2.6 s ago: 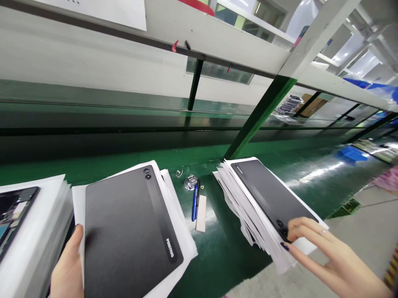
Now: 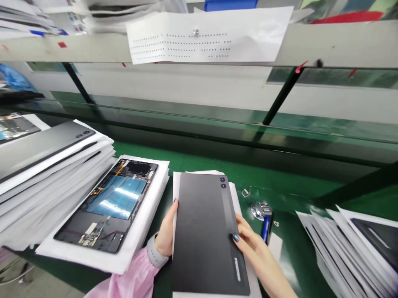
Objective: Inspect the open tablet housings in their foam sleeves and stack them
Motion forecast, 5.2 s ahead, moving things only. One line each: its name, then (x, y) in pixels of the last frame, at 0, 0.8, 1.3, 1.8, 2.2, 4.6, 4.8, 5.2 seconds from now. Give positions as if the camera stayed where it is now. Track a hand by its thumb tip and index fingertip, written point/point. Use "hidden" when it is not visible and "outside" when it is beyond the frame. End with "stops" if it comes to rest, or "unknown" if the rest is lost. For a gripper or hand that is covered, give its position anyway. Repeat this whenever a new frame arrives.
dark gray tablet housing with white foam sleeve: (208, 233) (214, 235) (213, 230) (211, 234) (235, 225) (219, 247) (220, 253) (219, 253)
left hand: (180, 198)/(202, 205) (184, 204)/(195, 208) (183, 204)/(199, 207) (185, 202)/(200, 208) (229, 275)/(243, 231) (200, 236)/(207, 227) (205, 242)/(214, 231) (207, 244)/(215, 227)
right hand: (234, 230)/(231, 241) (245, 229)/(234, 219) (259, 224)/(241, 208) (238, 236)/(230, 224) (241, 244)/(233, 228) (256, 250)/(248, 243) (258, 232)/(249, 230) (262, 231)/(247, 229)

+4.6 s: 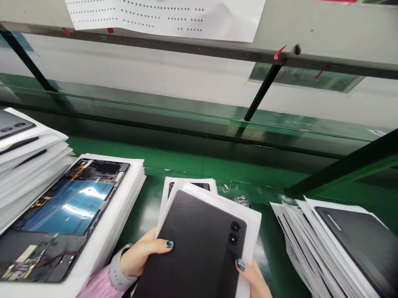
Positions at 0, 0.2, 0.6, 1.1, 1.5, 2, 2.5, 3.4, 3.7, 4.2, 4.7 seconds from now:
dark gray tablet housing with white foam sleeve: (194, 252) (195, 258) (193, 259) (193, 255) (181, 233) (195, 218) (183, 228) (182, 222) (183, 223) (180, 226) (185, 225)
left hand: (172, 245)/(182, 232) (177, 252)/(190, 234) (179, 252)/(191, 230) (176, 244)/(186, 229) (159, 205)/(173, 203) (167, 208)/(175, 202) (159, 205)/(180, 207) (165, 216)/(168, 217) (162, 213)/(163, 219) (155, 201)/(174, 199) (155, 202)/(176, 202)
right hand: (231, 251)/(225, 243) (235, 230)/(227, 228) (238, 229)/(225, 228) (246, 227)/(229, 222) (220, 236)/(225, 259) (228, 243)/(222, 211) (196, 281)/(186, 274) (204, 269)/(181, 273) (219, 240)/(214, 234) (217, 238)/(213, 237) (221, 234)/(216, 230)

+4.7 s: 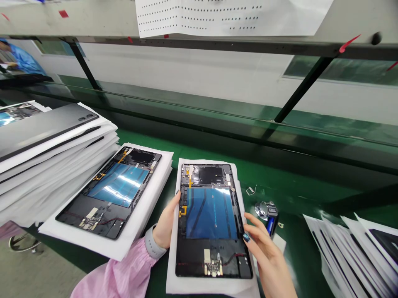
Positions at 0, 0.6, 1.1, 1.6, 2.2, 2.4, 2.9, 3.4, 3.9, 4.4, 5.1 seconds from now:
dark gray tablet housing with white foam sleeve: (211, 218) (212, 225) (213, 227) (213, 229) (213, 231) stops
left hand: (185, 191)/(203, 195) (190, 195)/(206, 202) (190, 195)/(208, 205) (189, 195)/(205, 203) (187, 196)/(203, 201) (186, 196)/(202, 198) (187, 196)/(201, 200) (187, 197)/(203, 197) (187, 197)/(203, 200) (186, 198)/(197, 203) (186, 198)/(200, 202)
right hand: (248, 235)/(241, 229) (244, 233)/(237, 220) (247, 236)/(239, 220) (253, 243)/(243, 223) (252, 246)/(243, 229) (251, 251)/(244, 233) (249, 253)/(240, 232) (252, 249)/(244, 229) (253, 253)/(245, 236) stops

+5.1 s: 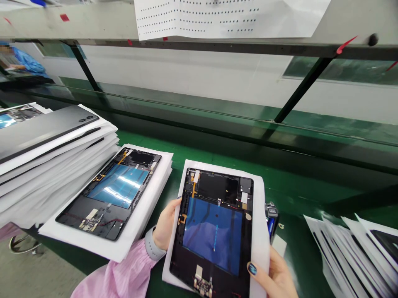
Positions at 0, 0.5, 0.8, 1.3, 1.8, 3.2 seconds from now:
dark gray tablet housing with white foam sleeve: (213, 234) (214, 233) (214, 230) (214, 231) (214, 230) (213, 224)
left hand: (186, 199)/(200, 203) (187, 199)/(200, 201) (190, 199)/(205, 205) (191, 198)/(206, 205) (194, 197)/(199, 203) (189, 203)/(188, 198)
right hand: (251, 257)/(243, 239) (250, 248)/(241, 230) (248, 236)/(244, 222) (249, 236)/(246, 220) (246, 232)/(242, 218) (265, 214)/(265, 207)

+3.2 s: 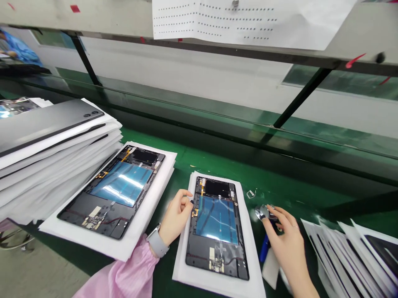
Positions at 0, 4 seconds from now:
dark gray tablet housing with white foam sleeve: (384, 255) (240, 249)
left hand: (193, 204)/(191, 199) (179, 192)/(205, 202)
right hand: (265, 216)/(264, 209) (339, 262)/(303, 207)

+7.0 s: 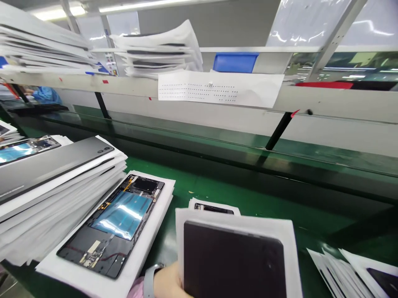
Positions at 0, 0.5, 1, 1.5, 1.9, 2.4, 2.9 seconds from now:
dark gray tablet housing with white foam sleeve: (234, 263) (222, 274) (223, 278) outside outside outside outside
left hand: outside/(225, 292) (201, 287)/(213, 291) (200, 287)/(214, 274) outside/(213, 293) outside outside/(212, 289) outside/(213, 293)

